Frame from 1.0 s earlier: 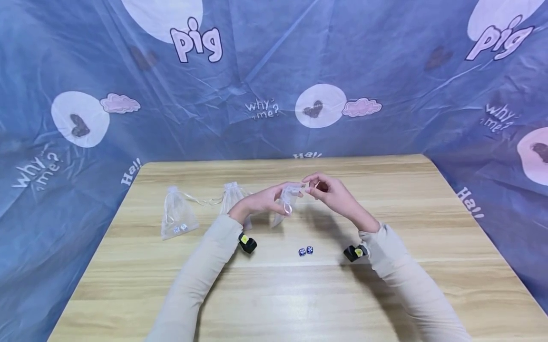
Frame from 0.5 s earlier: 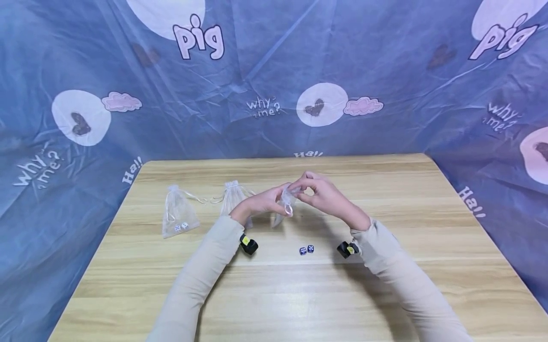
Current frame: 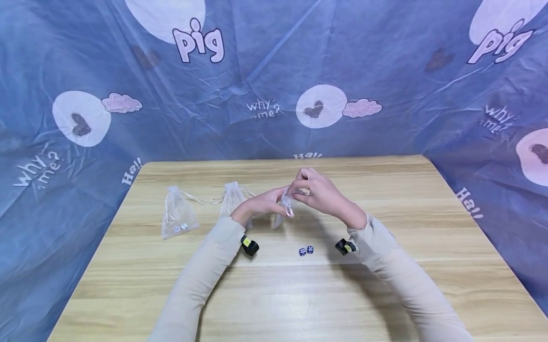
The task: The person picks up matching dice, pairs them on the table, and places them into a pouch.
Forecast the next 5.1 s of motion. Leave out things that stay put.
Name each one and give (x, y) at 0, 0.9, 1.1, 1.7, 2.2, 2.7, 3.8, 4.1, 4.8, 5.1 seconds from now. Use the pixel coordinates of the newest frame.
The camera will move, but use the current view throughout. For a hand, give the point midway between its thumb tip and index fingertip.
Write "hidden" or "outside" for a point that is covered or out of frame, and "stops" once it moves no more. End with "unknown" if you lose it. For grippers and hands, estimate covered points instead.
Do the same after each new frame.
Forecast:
blue die: (310, 250) (310, 250) (310, 250) (311, 249) (312, 245) (301, 199) (278, 218) stops
blue die: (302, 252) (302, 252) (302, 252) (302, 252) (302, 252) (302, 252) (302, 252) (302, 252) (304, 236) (303, 207)
right hand: (295, 197) (308, 213) (313, 221) (314, 252) (317, 249) (306, 202) (309, 229) (307, 250) (310, 241) (307, 212)

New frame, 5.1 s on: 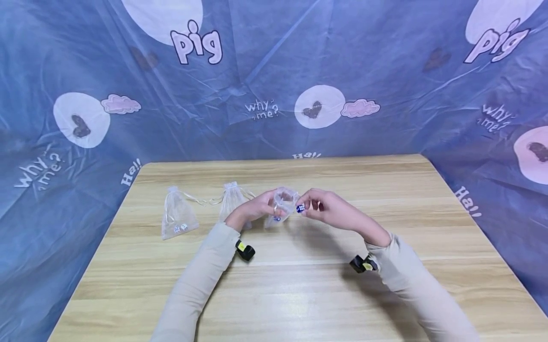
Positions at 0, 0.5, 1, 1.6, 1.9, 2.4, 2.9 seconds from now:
sheer white drawstring pouch: (282, 207) (281, 208) (284, 206) (283, 205) (289, 208) (295, 209) (294, 211)
blue die: (277, 219) (276, 219) (274, 215) (278, 215) (285, 225) (291, 225) (290, 230)
blue die: (301, 208) (287, 206) (280, 210) (286, 213) (293, 224) (299, 225) (299, 230)
left hand: (296, 206) (295, 206) (293, 204) (288, 197) (287, 195) (277, 188) (284, 199)
right hand: (305, 213) (295, 198) (310, 198) (308, 203) (313, 200) (331, 198) (324, 212)

